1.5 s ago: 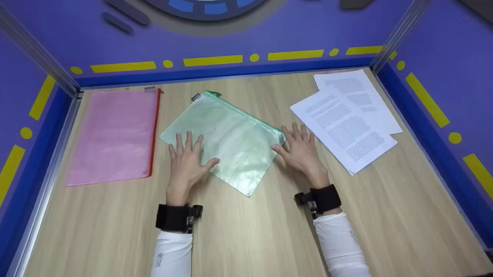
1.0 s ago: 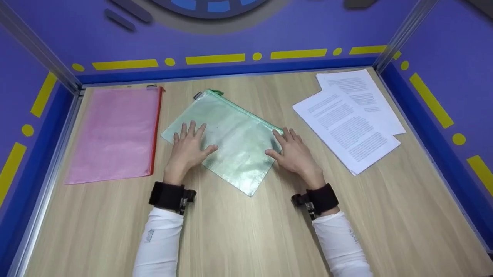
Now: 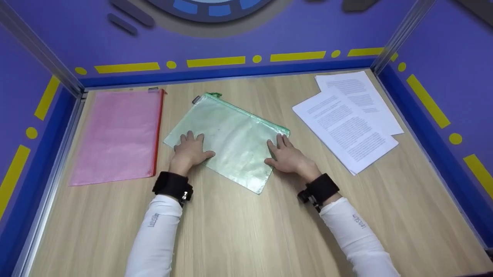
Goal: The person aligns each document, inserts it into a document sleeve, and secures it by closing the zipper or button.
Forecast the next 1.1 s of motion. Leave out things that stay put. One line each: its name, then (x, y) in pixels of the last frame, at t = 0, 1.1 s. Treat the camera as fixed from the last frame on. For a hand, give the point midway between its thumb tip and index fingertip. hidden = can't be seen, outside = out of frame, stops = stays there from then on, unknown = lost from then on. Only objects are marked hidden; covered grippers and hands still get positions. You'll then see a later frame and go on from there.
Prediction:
left hand: (212, 146) (197, 143)
right hand: (270, 152) (283, 137)

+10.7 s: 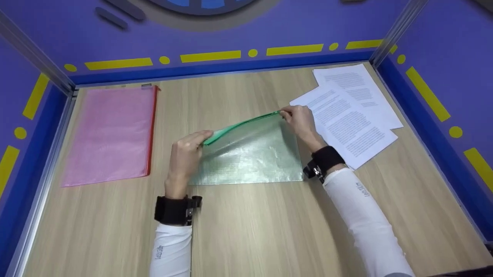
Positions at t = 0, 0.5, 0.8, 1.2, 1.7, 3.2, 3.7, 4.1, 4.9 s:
green mesh zipper document sleeve: (246, 155) (245, 155) (245, 155) (243, 156) (244, 156) (233, 122) (236, 118) (233, 120) (229, 135)
left hand: (210, 138) (204, 138) (203, 139) (199, 139) (199, 138) (200, 131) (216, 136) (207, 136) (205, 146)
right hand: (283, 114) (298, 115) (302, 114) (306, 115) (279, 112) (273, 120) (274, 122) (268, 126) (266, 140)

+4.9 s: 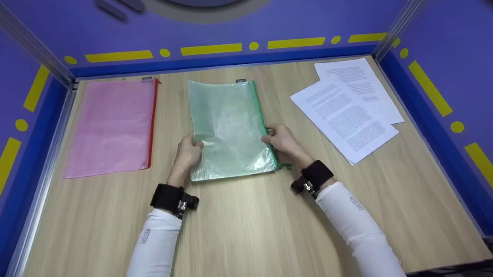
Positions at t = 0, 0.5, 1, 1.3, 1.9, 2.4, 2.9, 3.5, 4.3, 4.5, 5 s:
green mesh zipper document sleeve: (230, 129) (228, 130) (226, 128) (220, 124) (215, 119) stops
white printed paper document: (344, 118) (344, 118) (344, 118) (344, 118) (344, 118) (344, 118) (345, 117) (321, 117) (315, 117) (310, 117) (299, 118)
left hand: (205, 140) (201, 143) (227, 166) (221, 163) (215, 156) stops
right hand: (266, 134) (266, 142) (261, 157) (255, 154) (249, 146) (286, 133) (312, 132) (289, 132) (311, 130) (305, 131) (296, 131)

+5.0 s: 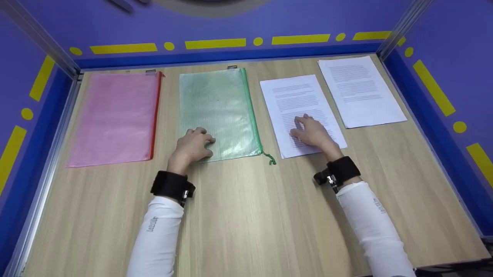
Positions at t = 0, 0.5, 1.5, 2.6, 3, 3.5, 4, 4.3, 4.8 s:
white printed paper document: (300, 114) (300, 114) (294, 113) (294, 113) (294, 113) (290, 111) (292, 112) (295, 111) (296, 104)
left hand: (215, 149) (218, 147) (278, 148) (279, 151) (279, 151) (278, 152) (278, 152) (278, 152) (273, 142)
right hand: (297, 127) (309, 130) (298, 131) (331, 114) (329, 113) (323, 114) (316, 122) (321, 125) (323, 124)

